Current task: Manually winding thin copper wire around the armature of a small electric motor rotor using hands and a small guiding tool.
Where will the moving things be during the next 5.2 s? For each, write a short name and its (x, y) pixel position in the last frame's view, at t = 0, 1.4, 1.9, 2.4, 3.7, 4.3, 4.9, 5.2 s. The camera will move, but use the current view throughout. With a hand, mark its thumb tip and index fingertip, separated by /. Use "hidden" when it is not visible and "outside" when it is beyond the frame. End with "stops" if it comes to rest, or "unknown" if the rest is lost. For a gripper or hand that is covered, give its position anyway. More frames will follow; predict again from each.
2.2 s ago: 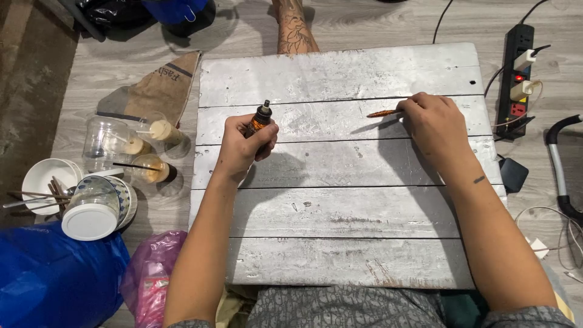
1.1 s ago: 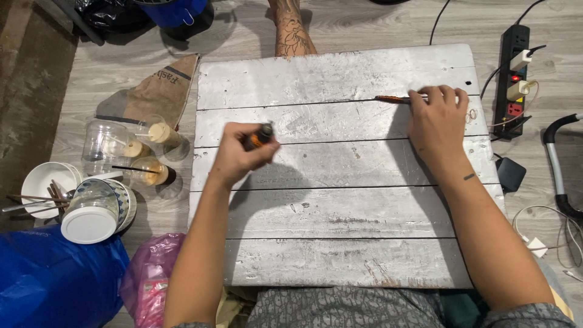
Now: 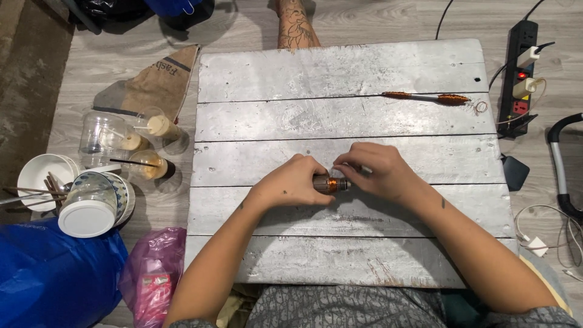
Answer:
small motor rotor with copper windings: (324, 184) (338, 188) (323, 158) (328, 168) (320, 152) (294, 134) (244, 113) (212, 105)
winding needle wrapped with copper wire: (425, 97) (425, 97) (425, 97) (425, 97) (379, 146) (371, 138) (405, 121) (417, 116)
left hand: (329, 199)/(322, 194) (343, 203)/(330, 200) (329, 171)/(320, 173) (337, 180)/(333, 177) (339, 159)/(333, 158) (313, 140)/(306, 148) (254, 104)/(263, 112) (218, 95)/(229, 102)
right hand: (341, 166)/(337, 163) (349, 160)/(349, 159) (340, 177)/(346, 176) (348, 166)/(352, 166) (350, 166)/(351, 167) (365, 136)/(364, 131) (395, 118)/(391, 114) (406, 112)/(399, 109)

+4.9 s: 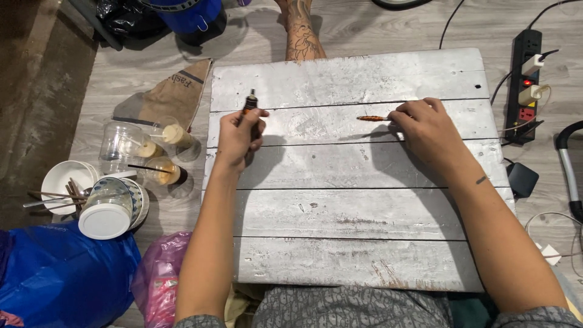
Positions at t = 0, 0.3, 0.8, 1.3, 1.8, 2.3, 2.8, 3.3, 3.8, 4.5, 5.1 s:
small motor rotor with copper windings: (250, 117) (219, 109) (210, 110) (208, 111) (255, 146) (310, 164) (321, 182) (327, 183) (319, 173) (333, 204) (318, 173)
winding needle wrapped with copper wire: (397, 118) (410, 114) (421, 106) (422, 105) (403, 110) (392, 109) stops
left hand: (259, 107)/(267, 115) (225, 99)/(235, 106) (216, 101)/(224, 105) (213, 104)/(221, 109) (272, 161)/(278, 156) (323, 173)/(321, 173) (329, 199)/(326, 193) (334, 198)/(331, 193) (326, 188)/(321, 189) (337, 225)/(329, 219) (328, 187)/(321, 187)
right hand: (393, 120)/(389, 116) (404, 114)/(397, 111) (427, 112)/(418, 101) (427, 113)/(416, 103) (410, 116)/(399, 111) (340, 181)/(331, 181) (334, 186)/(337, 191) (342, 181)/(338, 178) (341, 187)/(337, 185) (346, 176)/(342, 173) (340, 184)/(335, 180)

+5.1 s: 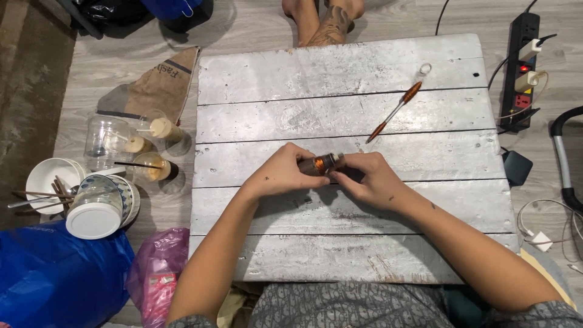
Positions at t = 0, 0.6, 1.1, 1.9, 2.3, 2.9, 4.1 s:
small motor rotor with copper windings: (312, 166) (321, 175) (313, 174) (316, 186) (313, 165) (292, 140) (176, 117)
winding needle wrapped with copper wire: (394, 112) (394, 112) (394, 112) (394, 112) (363, 173) (377, 156) (427, 112)
left hand: (323, 181)/(316, 180) (328, 198)/(320, 196) (325, 190)/(318, 186) (325, 202)/(313, 199) (328, 182)/(321, 178) (309, 139)/(311, 146) (172, 100)/(186, 110)
right hand: (335, 177)/(330, 173) (340, 178)/(335, 176) (339, 174)/(334, 171) (329, 187)/(330, 186) (333, 179)/(335, 178) (349, 151)/(342, 137) (396, 117)/(391, 114)

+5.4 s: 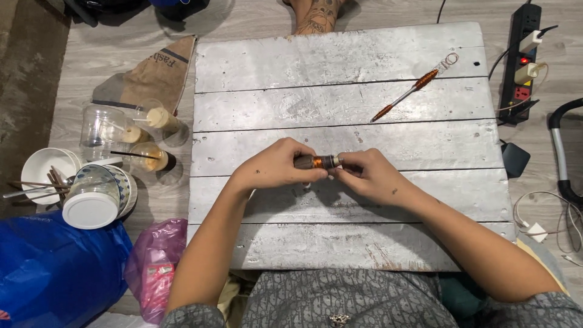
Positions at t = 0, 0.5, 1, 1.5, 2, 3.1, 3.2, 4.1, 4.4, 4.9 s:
small motor rotor with copper windings: (308, 162) (316, 166) (314, 173) (312, 160) (323, 182) (320, 185) (322, 185) (308, 148) (300, 143) (256, 122)
winding needle wrapped with copper wire: (404, 96) (404, 96) (404, 96) (404, 96) (404, 96) (404, 96) (404, 96) (354, 142) (362, 135) (399, 107)
left hand: (319, 176)/(313, 178) (325, 183)/(311, 179) (321, 191)/(316, 183) (322, 175)/(310, 170) (327, 198)/(325, 192) (320, 200)/(318, 191) (321, 199)/(315, 186) (327, 155)/(324, 147) (320, 152)/(320, 145) (277, 126)/(277, 123)
right hand: (334, 174)/(333, 176) (332, 173)/(327, 170) (334, 175)/(334, 175) (331, 173)/(327, 170) (339, 161)/(336, 159) (340, 160)/(339, 158) (339, 161)/(339, 158) (340, 163)/(336, 156) (354, 144)/(348, 136) (391, 115)/(378, 104)

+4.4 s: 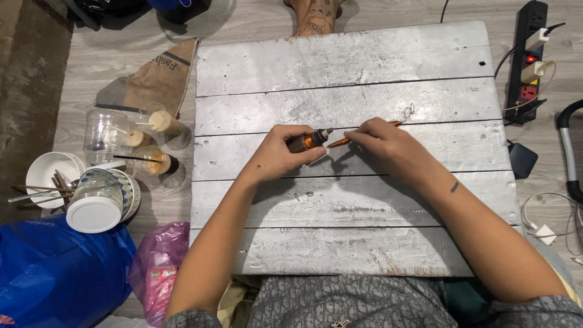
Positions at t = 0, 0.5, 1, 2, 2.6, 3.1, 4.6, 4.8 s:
small motor rotor with copper windings: (302, 143) (257, 123) (181, 103) (307, 151) (322, 181) (316, 158) (304, 153) (311, 165)
winding needle wrapped with copper wire: (364, 135) (403, 106) (403, 102) (383, 106) stops
left hand: (322, 152)/(321, 145) (278, 126)/(278, 123) (171, 85)/(182, 88) (327, 161)/(324, 156) (325, 199)/(322, 194) (329, 173)/(320, 166) (315, 169)/(309, 166) (320, 179)/(316, 175)
right hand: (357, 143)/(350, 136) (394, 113)/(381, 103) (400, 105)/(383, 100) (333, 168)/(330, 165) (338, 169)/(339, 168) (338, 175)/(338, 171) (331, 167)/(329, 165) (336, 168)/(332, 164)

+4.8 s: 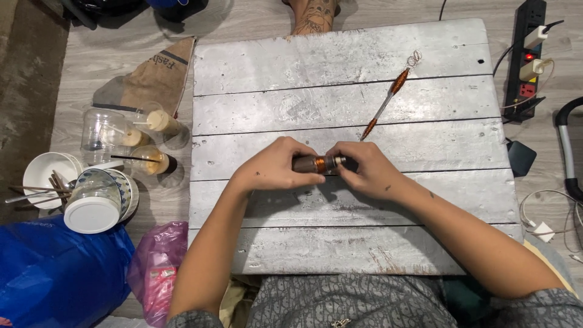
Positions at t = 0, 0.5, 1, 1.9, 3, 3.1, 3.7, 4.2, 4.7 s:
small motor rotor with copper windings: (309, 164) (318, 169) (308, 147) (315, 171) (297, 128) (289, 124) (196, 108) (171, 101) (129, 109)
winding needle wrapped with copper wire: (385, 103) (385, 103) (385, 103) (376, 143) (373, 127) (377, 123) (425, 99) (428, 98) (452, 89)
left hand: (319, 179)/(314, 175) (322, 179)/(313, 183) (318, 161)/(312, 155) (321, 184)/(307, 181) (313, 124)/(313, 135) (299, 115)/(305, 125) (176, 84)/(202, 88) (144, 79)/(168, 79) (98, 88)/(123, 88)
right hand: (334, 168)/(331, 163) (333, 157)/(329, 154) (333, 157)/(327, 153) (333, 161)/(336, 159) (346, 131)/(336, 121) (353, 127)/(340, 114) (375, 120)/(373, 75) (381, 99)/(380, 98) (400, 85)/(401, 90)

